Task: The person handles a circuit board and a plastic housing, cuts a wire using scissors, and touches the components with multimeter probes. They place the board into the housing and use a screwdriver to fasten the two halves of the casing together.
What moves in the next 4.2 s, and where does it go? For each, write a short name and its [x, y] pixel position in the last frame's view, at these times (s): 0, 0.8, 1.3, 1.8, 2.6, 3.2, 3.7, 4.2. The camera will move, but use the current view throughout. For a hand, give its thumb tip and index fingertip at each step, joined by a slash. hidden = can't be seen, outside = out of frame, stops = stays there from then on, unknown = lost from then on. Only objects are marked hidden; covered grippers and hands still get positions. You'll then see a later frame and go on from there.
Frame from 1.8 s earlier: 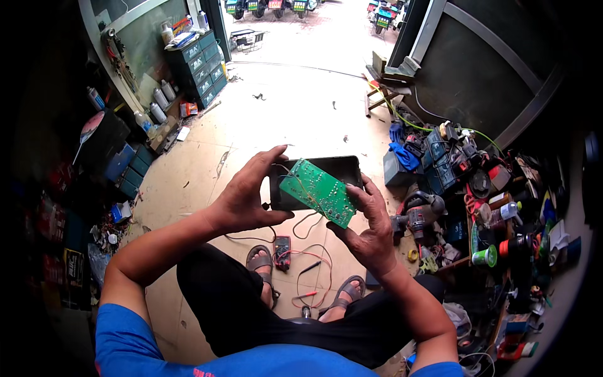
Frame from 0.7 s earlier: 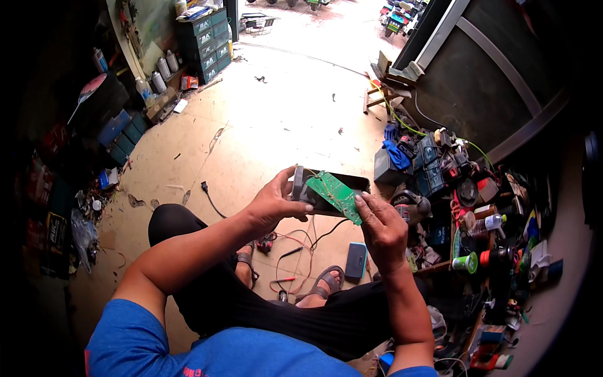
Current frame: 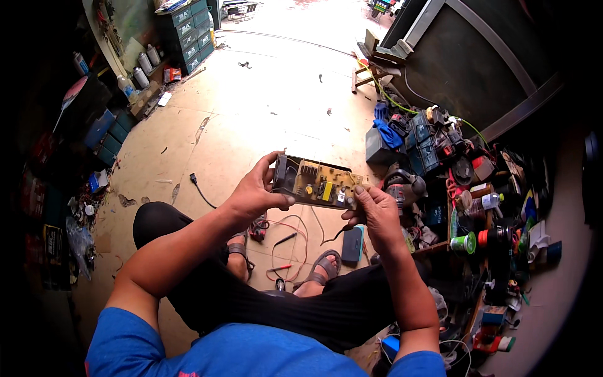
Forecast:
green and yellow circuit board: [328, 185] [328, 190] [326, 187] [327, 186] [330, 186] [338, 178] [337, 174] [331, 172]
black plastic housing half: [317, 181] [316, 185] [315, 183] [312, 184] [310, 182] [308, 189] [311, 203] [307, 207]
left hand: [292, 202]/[282, 156] [295, 208]/[285, 158] [294, 207]/[284, 157] [293, 204]/[281, 157] [293, 195]/[278, 153] [282, 199]/[286, 148] [286, 206]/[302, 166] [283, 205]/[299, 179]
right hand: [359, 187]/[348, 194] [359, 190]/[353, 194] [359, 188]/[352, 194] [359, 188]/[352, 194] [361, 190]/[354, 194] [364, 188]/[354, 190] [367, 180]/[356, 179] [363, 181]/[353, 179]

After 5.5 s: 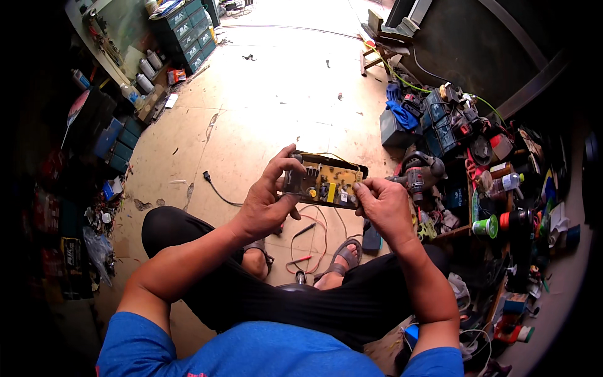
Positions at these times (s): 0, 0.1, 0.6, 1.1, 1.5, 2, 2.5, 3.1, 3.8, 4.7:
green and yellow circuit board: [329, 185] [330, 185] [330, 187] [331, 189] [333, 191] [337, 186] [331, 184] [327, 187] [327, 189] [327, 219]
black plastic housing half: [324, 180] [326, 180] [328, 184] [329, 186] [331, 189] [337, 182] [330, 182] [325, 186] [325, 187] [325, 218]
left hand: [294, 199]/[302, 166] [296, 201]/[303, 168] [299, 198]/[301, 167] [304, 203]/[308, 164] [305, 208]/[311, 168] [301, 198]/[299, 154] [302, 197]/[293, 146] [293, 176]/[293, 157] [293, 171]/[293, 160] [296, 208]/[298, 211]
right hand: [356, 186]/[357, 191] [359, 185]/[365, 184] [351, 202]/[355, 175] [343, 211]/[345, 185] [346, 215]/[346, 190] [372, 177]/[385, 151] [348, 202]/[361, 163] [349, 192]/[355, 168] [348, 193]/[354, 169] [351, 222]/[357, 194]

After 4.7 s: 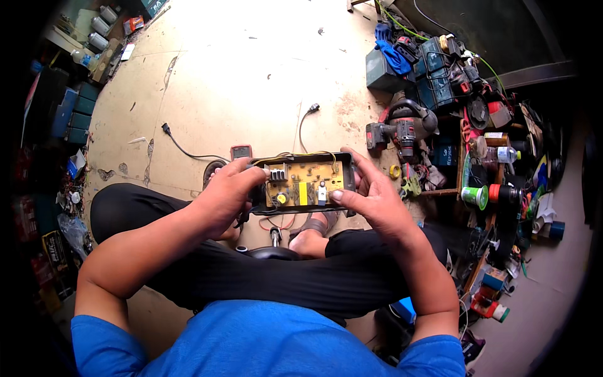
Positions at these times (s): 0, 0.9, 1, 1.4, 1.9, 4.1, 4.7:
left hand: [263, 172]/[268, 172] [276, 186]/[278, 173] [279, 191]/[277, 171] [282, 192]/[276, 170] [284, 192]/[277, 169] [286, 195]/[277, 169] [288, 194]/[279, 170]
right hand: [335, 193]/[342, 151] [339, 201]/[346, 151] [340, 201]/[346, 150] [333, 208]/[347, 147] [331, 205]/[349, 144] [335, 206]/[349, 142] [323, 211]/[350, 141]

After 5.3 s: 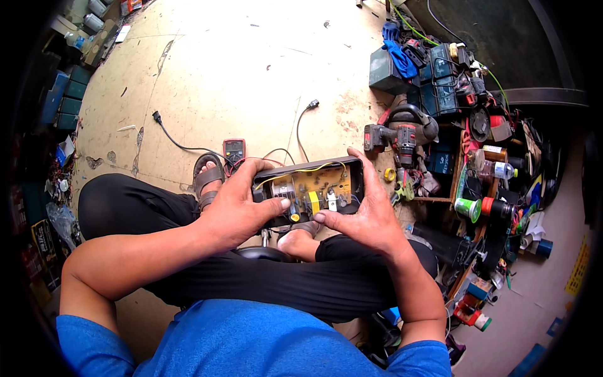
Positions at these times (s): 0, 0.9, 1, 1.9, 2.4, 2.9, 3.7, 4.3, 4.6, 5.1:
left hand: [285, 203]/[276, 173] [286, 203]/[274, 173] [285, 202]/[274, 173] [279, 199]/[275, 170] [280, 193]/[276, 171] [278, 192]/[275, 172] [281, 189]/[279, 171] [276, 187]/[274, 171] [273, 181]/[274, 167] [278, 181]/[274, 167]
right hand: [319, 217]/[352, 151] [345, 208]/[353, 151] [344, 208]/[352, 151] [346, 210]/[352, 155] [342, 203]/[352, 154] [341, 203]/[350, 155] [342, 204]/[352, 157] [346, 219]/[353, 153] [347, 229]/[354, 152] [340, 219]/[353, 152]

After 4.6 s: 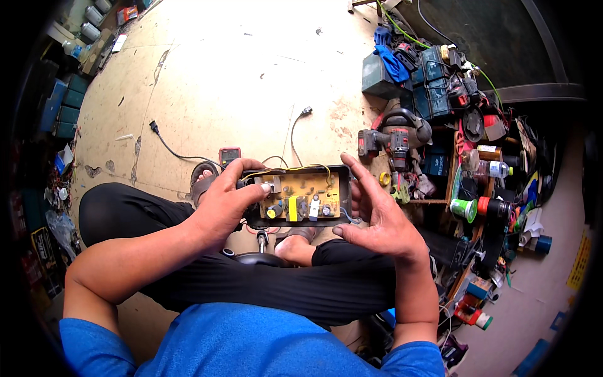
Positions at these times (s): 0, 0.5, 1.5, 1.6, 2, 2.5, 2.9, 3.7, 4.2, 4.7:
green and yellow circuit board: [298, 197] [299, 197] [298, 189] [298, 189] [301, 182] [285, 147] [293, 185] [298, 193] [298, 200] [300, 205]
black plastic housing half: [296, 196] [297, 196] [296, 189] [297, 189] [299, 182] [281, 148] [290, 185] [295, 193] [296, 200] [297, 204]
left hand: [266, 188]/[268, 174] [271, 188]/[268, 174] [264, 170]/[263, 162] [263, 168]/[264, 163] [267, 169]/[266, 164] [249, 141]/[248, 136] [265, 184]/[258, 164] [274, 194]/[263, 167] [275, 201]/[264, 172] [277, 208]/[267, 181]
right hand: [340, 232]/[344, 158] [332, 223]/[344, 158] [344, 230]/[346, 154] [345, 230]/[346, 154] [351, 206]/[350, 153] [379, 180]/[378, 161] [358, 180]/[355, 167] [362, 172]/[356, 167] [362, 178]/[359, 177] [353, 186]/[346, 166]

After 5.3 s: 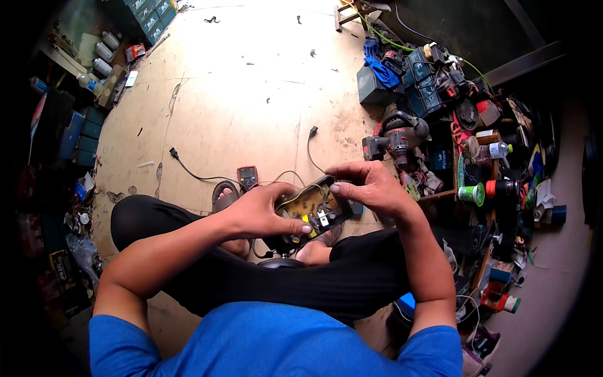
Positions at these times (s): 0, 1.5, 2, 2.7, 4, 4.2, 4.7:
green and yellow circuit board: [311, 213] [271, 133] [207, 92] [133, 63] [139, 92] [129, 99] [118, 92]
black plastic housing half: [307, 215] [270, 138] [214, 99] [144, 71] [147, 101] [144, 102] [131, 99]
red and black multimeter: [248, 179] [248, 179] [248, 179] [248, 179] [243, 182] [247, 177] [267, 167]
left hand: [306, 229]/[296, 198] [283, 134]/[273, 132] [192, 82]/[209, 77] [106, 64]/[123, 49] [96, 96]/[112, 64] [89, 110]/[100, 78] [97, 102]/[113, 83]
right hand: [333, 189]/[327, 174] [420, 146]/[417, 139] [469, 141]/[467, 134] [267, 187]/[269, 184] [256, 192]/[256, 190] [245, 200]/[257, 175] [269, 190]/[279, 165]

